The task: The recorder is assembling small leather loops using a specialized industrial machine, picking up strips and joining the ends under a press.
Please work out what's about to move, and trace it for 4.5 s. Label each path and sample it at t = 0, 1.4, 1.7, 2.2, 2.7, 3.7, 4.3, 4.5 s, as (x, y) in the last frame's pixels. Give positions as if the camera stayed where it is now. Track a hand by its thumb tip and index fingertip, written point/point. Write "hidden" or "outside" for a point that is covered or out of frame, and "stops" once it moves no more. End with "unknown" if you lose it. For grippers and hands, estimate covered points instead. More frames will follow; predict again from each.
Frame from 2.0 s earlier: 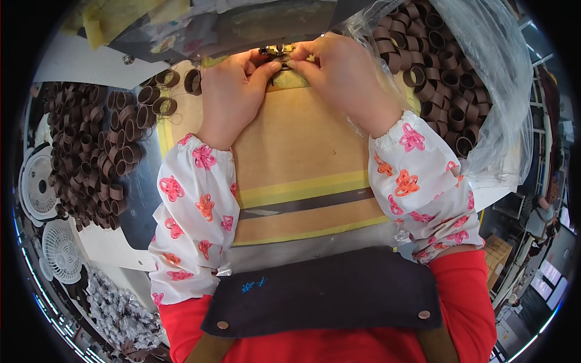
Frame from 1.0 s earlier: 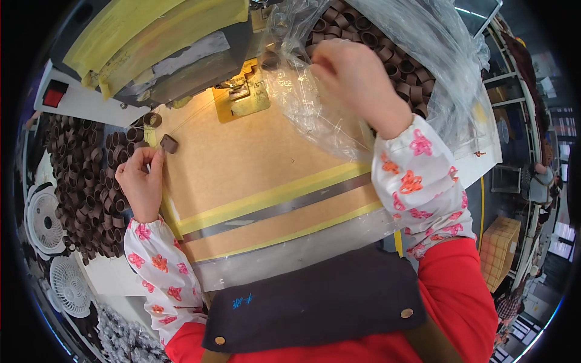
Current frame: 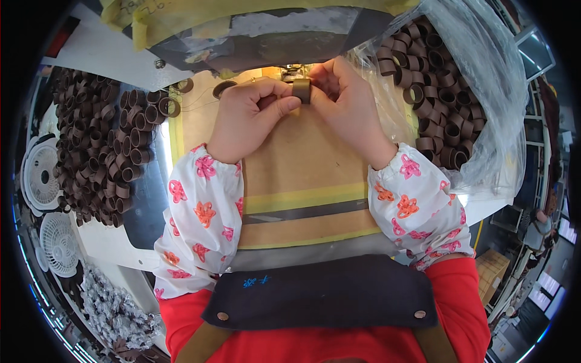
brown leather loop: (301, 90) (294, 86) (292, 81) (292, 74) (290, 74) (290, 110) (296, 98) (298, 94)
left hand: (293, 102)/(288, 97) (289, 96)/(280, 83) (289, 87)/(278, 77) (287, 80)/(272, 74) (286, 78)/(275, 75) (290, 118)/(273, 112) (283, 97)/(282, 97) (282, 99)/(280, 90)
right hand: (312, 87)/(317, 77) (308, 94)/(305, 83) (310, 89)/(309, 83) (308, 76)/(313, 75) (304, 76)/(312, 77) (306, 113)/(311, 109) (289, 148)/(282, 137) (300, 108)/(297, 98)

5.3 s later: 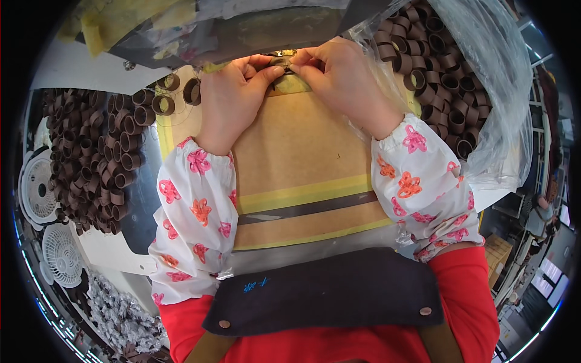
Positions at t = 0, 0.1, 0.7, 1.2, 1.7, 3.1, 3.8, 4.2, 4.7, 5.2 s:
brown leather loop: (282, 64) (282, 63) (285, 67) (286, 66) (198, 107) (194, 84) stops
brown leather loop: hidden hidden hidden hidden hidden (288, 86) (282, 66) stops
left hand: (279, 66)/(265, 67) (279, 65)/(263, 68) (279, 66)/(266, 63) (280, 67)/(262, 65) (186, 116)/(176, 127) (277, 98)/(270, 89) (278, 72)/(264, 65) (280, 71)/(264, 66) stops
right hand: (304, 65)/(305, 62) (307, 65)/(308, 63) (304, 64)/(306, 63) (301, 63)/(305, 62) (350, 65)/(345, 57) (297, 96)/(297, 79) (300, 67)/(305, 65) stops

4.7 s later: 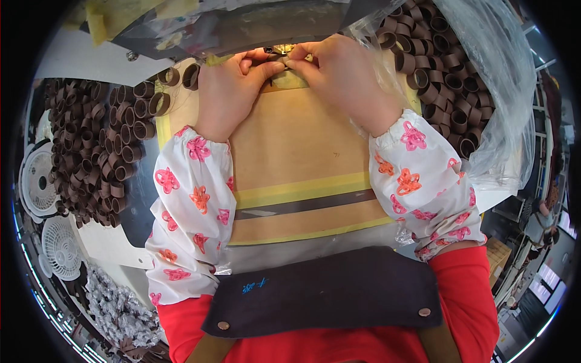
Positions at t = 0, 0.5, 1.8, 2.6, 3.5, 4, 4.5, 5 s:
brown leather loop: (281, 60) (283, 62) (283, 78) (282, 60) (285, 62) (268, 83) (233, 81) (195, 82)
brown leather loop: hidden hidden hidden hidden hidden hidden (383, 36) (300, 65)
left hand: (276, 65)/(261, 62) (281, 65)/(262, 64) (275, 90)/(271, 79) (279, 63)/(258, 78) (282, 64)/(266, 62) (258, 87)/(244, 95) (229, 81)/(226, 66) (286, 86)/(274, 68)
right hand: (302, 62)/(306, 61) (299, 61)/(306, 58) (297, 91)/(301, 83) (304, 63)/(307, 60) (303, 61)/(309, 63) (290, 84)/(295, 79) (389, 32)/(390, 27) (305, 66)/(305, 48)

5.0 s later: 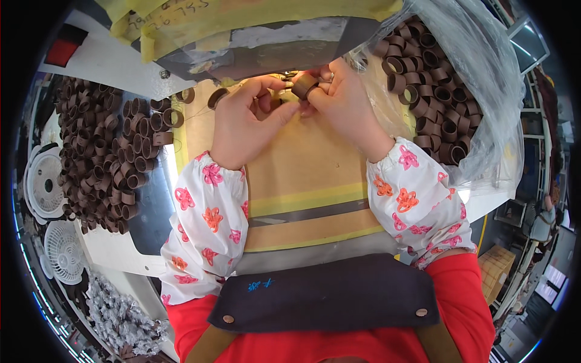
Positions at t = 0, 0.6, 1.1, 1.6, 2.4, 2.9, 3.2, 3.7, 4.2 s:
brown leather loop: (304, 85) (296, 95) (293, 87) (290, 81) (287, 82) (293, 81) (292, 82) (295, 84) (287, 138)
left hand: (292, 104)/(281, 88) (288, 102)/(283, 95) (287, 95)/(280, 85) (287, 85)/(275, 79) (285, 85)/(272, 80) (288, 84)/(274, 79) (288, 90)/(275, 83) (301, 110)/(289, 107) (291, 102)/(285, 106)
right hand: (309, 87)/(308, 70) (297, 105)/(293, 92) (305, 96)/(306, 87) (305, 83)/(312, 81) (305, 81)/(309, 80) (307, 80)/(311, 80) (306, 87)/(312, 84) (301, 96)/(310, 85) (297, 151)/(290, 143)

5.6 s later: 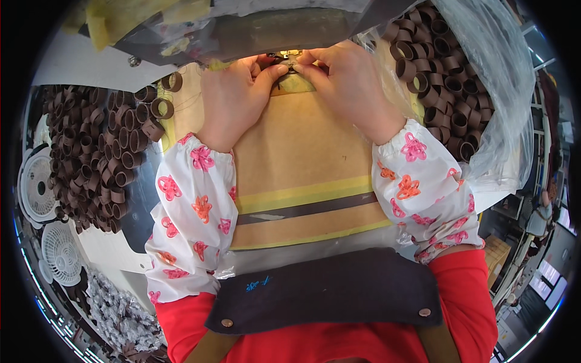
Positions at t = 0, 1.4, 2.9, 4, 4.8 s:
brown leather loop: (288, 64) (195, 107) (197, 85) stops
left hand: (283, 66)/(264, 68) (179, 116)/(174, 118) (288, 78)/(274, 66) (283, 69)/(267, 68) (286, 65)/(267, 62)
right hand: (307, 65)/(314, 63) (392, 36)/(388, 30) (303, 79)/(308, 72) (305, 66)/(316, 64) (300, 65)/(308, 61)

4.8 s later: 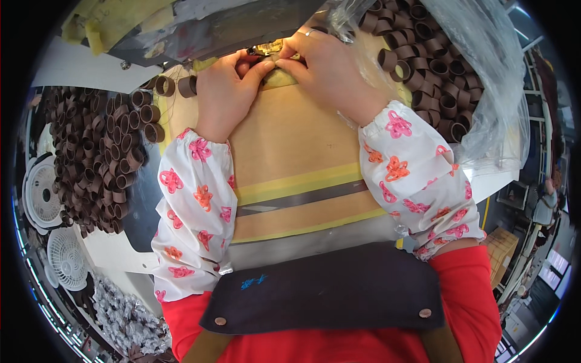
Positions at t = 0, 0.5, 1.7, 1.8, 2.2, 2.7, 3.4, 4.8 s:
brown leather loop: (272, 60) (283, 80) (273, 62) (273, 61) (273, 63) (269, 63) (247, 87) (197, 89)
left hand: (270, 64)/(253, 63) (284, 92)/(270, 93) (267, 68)/(249, 76) (266, 67)/(243, 82) (266, 64)/(236, 84) (263, 66)/(249, 71) (238, 99)/(227, 107) (273, 79)/(264, 77)
right hand: (282, 63)/(290, 58) (282, 87)/(283, 82) (283, 62)/(285, 58) (282, 62)/(284, 57) (288, 61)/(295, 59) (282, 62)/(287, 59) (291, 78)/(302, 68) (287, 75)/(288, 65)

